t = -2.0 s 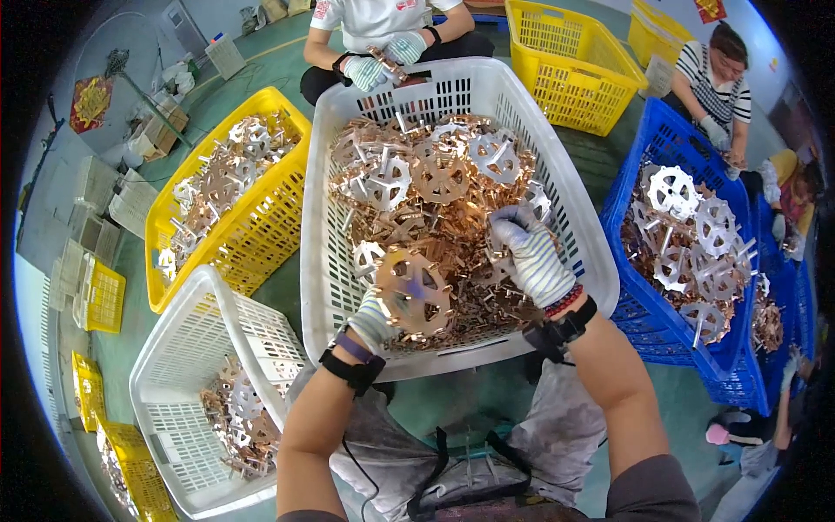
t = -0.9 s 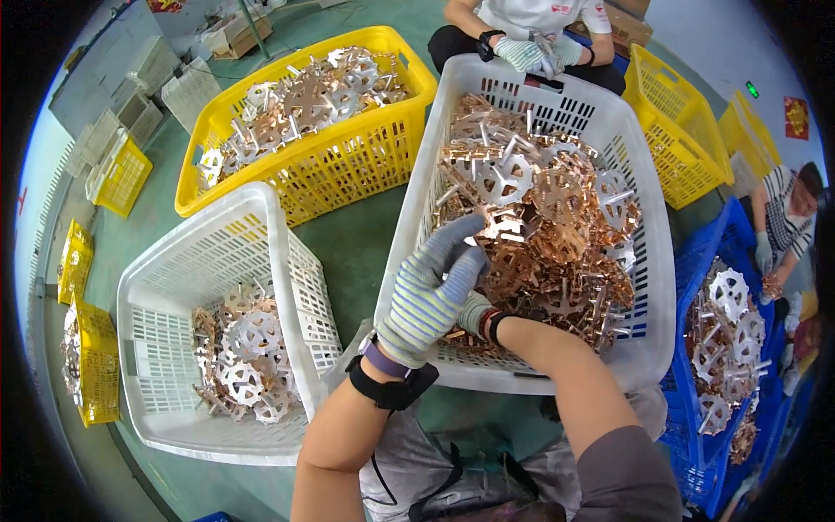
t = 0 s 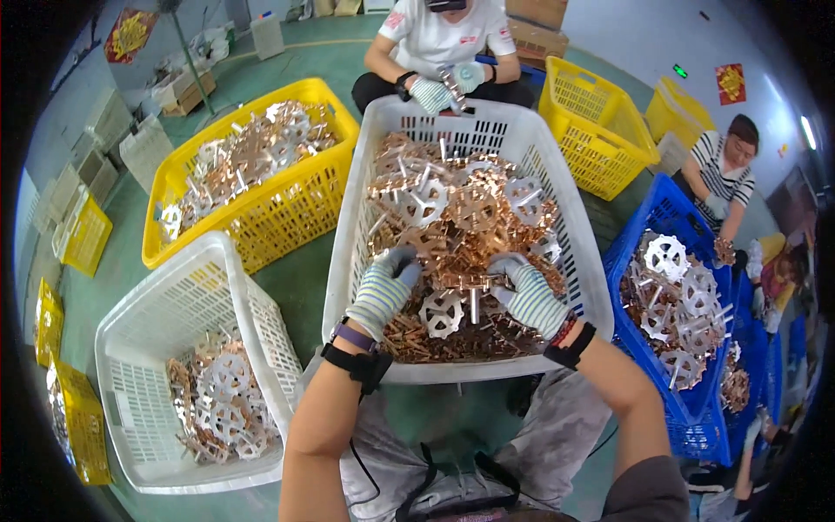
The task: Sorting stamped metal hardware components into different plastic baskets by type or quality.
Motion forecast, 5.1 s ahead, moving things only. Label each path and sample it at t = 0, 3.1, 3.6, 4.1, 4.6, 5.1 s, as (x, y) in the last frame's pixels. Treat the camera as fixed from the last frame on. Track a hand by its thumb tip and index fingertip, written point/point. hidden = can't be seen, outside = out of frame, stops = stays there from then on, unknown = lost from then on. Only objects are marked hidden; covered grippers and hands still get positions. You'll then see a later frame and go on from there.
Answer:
copper-colored slotted metal disc: (466, 277) (420, 276) (427, 274) (447, 300) (432, 278) (433, 287)
left hand: (415, 268)/(414, 253) (438, 295)/(432, 265) (432, 296)/(426, 267) (452, 303)/(455, 281) (451, 289)/(458, 254) (450, 302)/(458, 266)
right hand: (496, 289)/(493, 273) (481, 311)/(477, 306) (474, 299)/(472, 290) (475, 287)/(482, 270) (482, 308)/(475, 291) (499, 283)/(495, 283)

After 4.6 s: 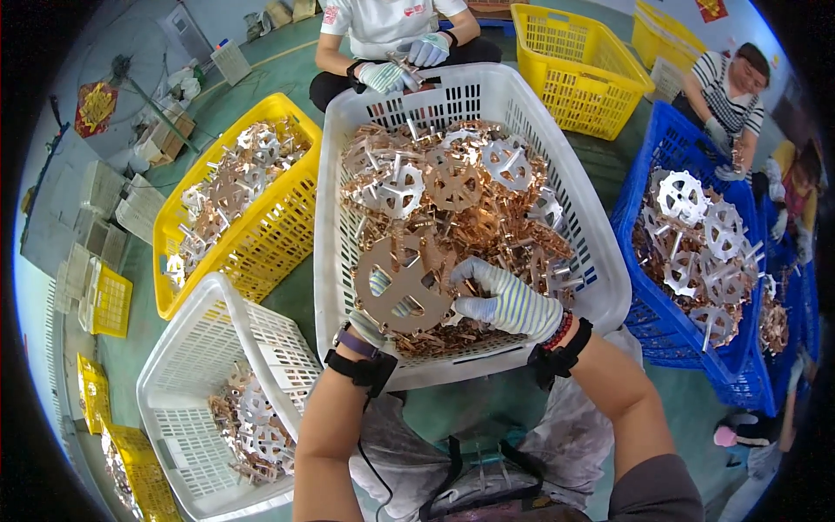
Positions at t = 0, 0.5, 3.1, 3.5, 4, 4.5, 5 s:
copper-colored slotted metal disc: (403, 282) (410, 290) (379, 278) (230, 406) hidden hidden hidden
left hand: (430, 288)/(425, 251) (434, 300)/(430, 262) (336, 279)/(357, 261) (289, 285)/(286, 261) (321, 265)/(324, 243) (335, 264)/(339, 245) (324, 276)/(327, 255)
right hand: (459, 306)/(452, 287) (474, 274)/(473, 273) (466, 301)/(468, 279) (462, 300)/(462, 289) (438, 313)/(445, 307) (427, 315)/(432, 313) (413, 324)/(411, 316)

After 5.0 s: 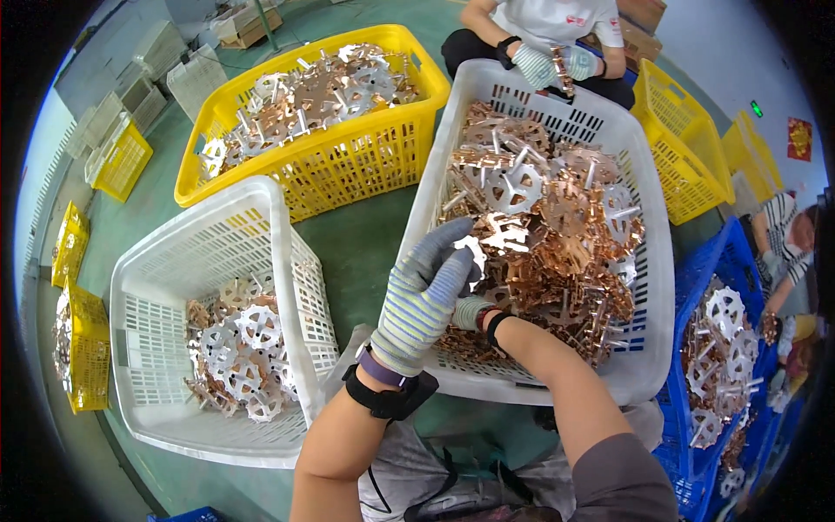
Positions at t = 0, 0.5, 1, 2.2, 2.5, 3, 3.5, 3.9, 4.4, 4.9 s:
copper-colored slotted metal disc: hidden hidden (563, 284) (513, 295) (504, 304) (488, 273) (508, 293) (520, 327) (507, 289) (503, 309)
left hand: (454, 257)/(457, 232) (452, 245)/(456, 225) (503, 280)/(502, 259) (531, 311)/(534, 262) (505, 312)/(517, 262) (504, 293)/(512, 269) (504, 298)/(516, 280) (511, 329)/(520, 315) (472, 271)/(488, 261) (497, 342)/(508, 287)
right hand: (439, 317)/(438, 307) (480, 322)/(482, 309) (587, 297)/(593, 287) (560, 344)/(551, 335) (572, 313)/(556, 302) (578, 328)/(574, 324) (562, 323)/(558, 319) (553, 303)/(552, 297) (529, 347)/(526, 339) (541, 316)/(539, 307)

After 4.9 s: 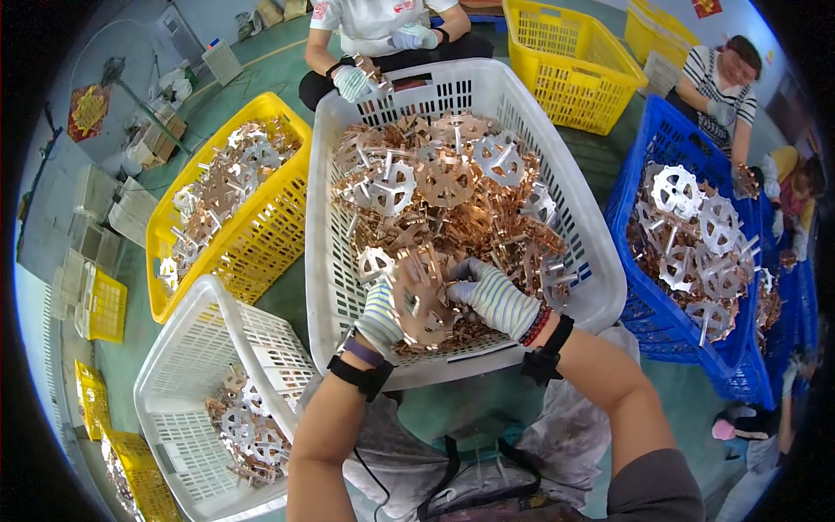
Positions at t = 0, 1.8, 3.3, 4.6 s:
copper-colored slotted metal disc: (421, 296) (412, 278) hidden hidden
left hand: (434, 327)/(427, 274) (398, 268)/(415, 254) (284, 291)/(293, 264) (240, 336)/(236, 294)
right hand: (450, 289)/(450, 281) (451, 314)/(452, 302) (475, 421)/(470, 417) (473, 404)/(468, 399)

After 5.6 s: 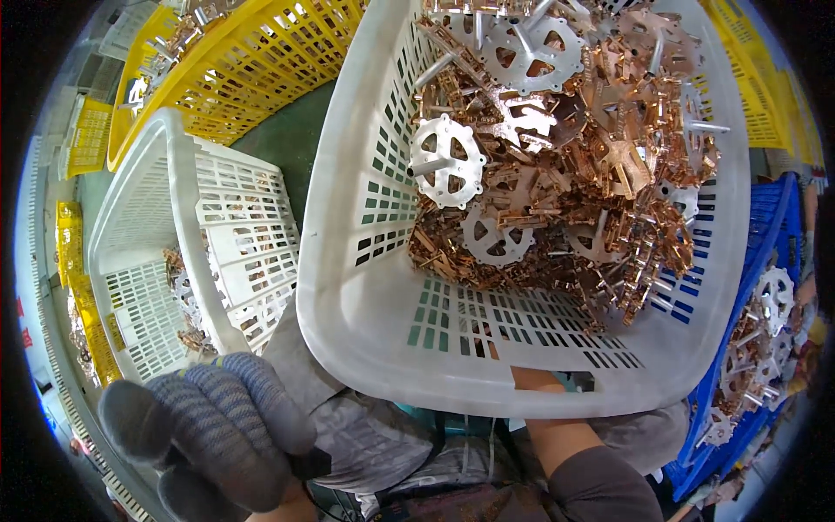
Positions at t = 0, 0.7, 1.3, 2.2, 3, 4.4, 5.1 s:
copper-colored slotted metal disc: hidden hidden hidden hidden (613, 245) (547, 249) (547, 290)
left hand: (159, 479)/(110, 335) (261, 443)/(252, 286) (361, 297)/(380, 210) (404, 201)/(428, 137) (563, 309)/(591, 273) (531, 250)/(546, 217) (565, 307)/(588, 221)
right hand: (450, 356)/(444, 346) (429, 350)/(420, 339) (431, 378)/(422, 366) (500, 246)/(498, 226) (647, 269)/(616, 272) (586, 369)/(599, 345) (651, 303)/(627, 279)

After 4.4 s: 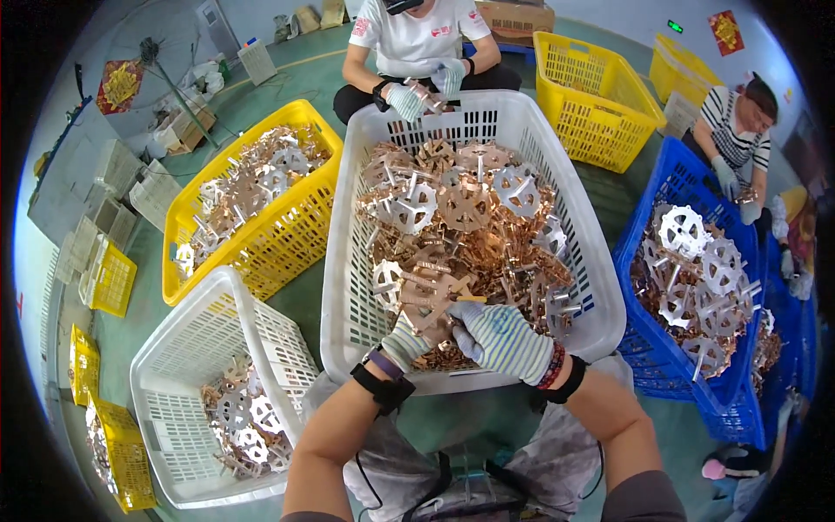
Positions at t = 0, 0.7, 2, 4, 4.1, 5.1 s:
left hand: (451, 316)/(447, 291) (443, 313)/(432, 270) (449, 321)/(446, 295) (422, 287)/(427, 273) (425, 287)/(431, 270) (431, 322)/(433, 280)
right hand: (458, 331)/(451, 312) (471, 284)/(469, 286) (470, 289)/(466, 293) (458, 339)/(453, 329) (466, 340)/(462, 332) (464, 298)/(457, 304)

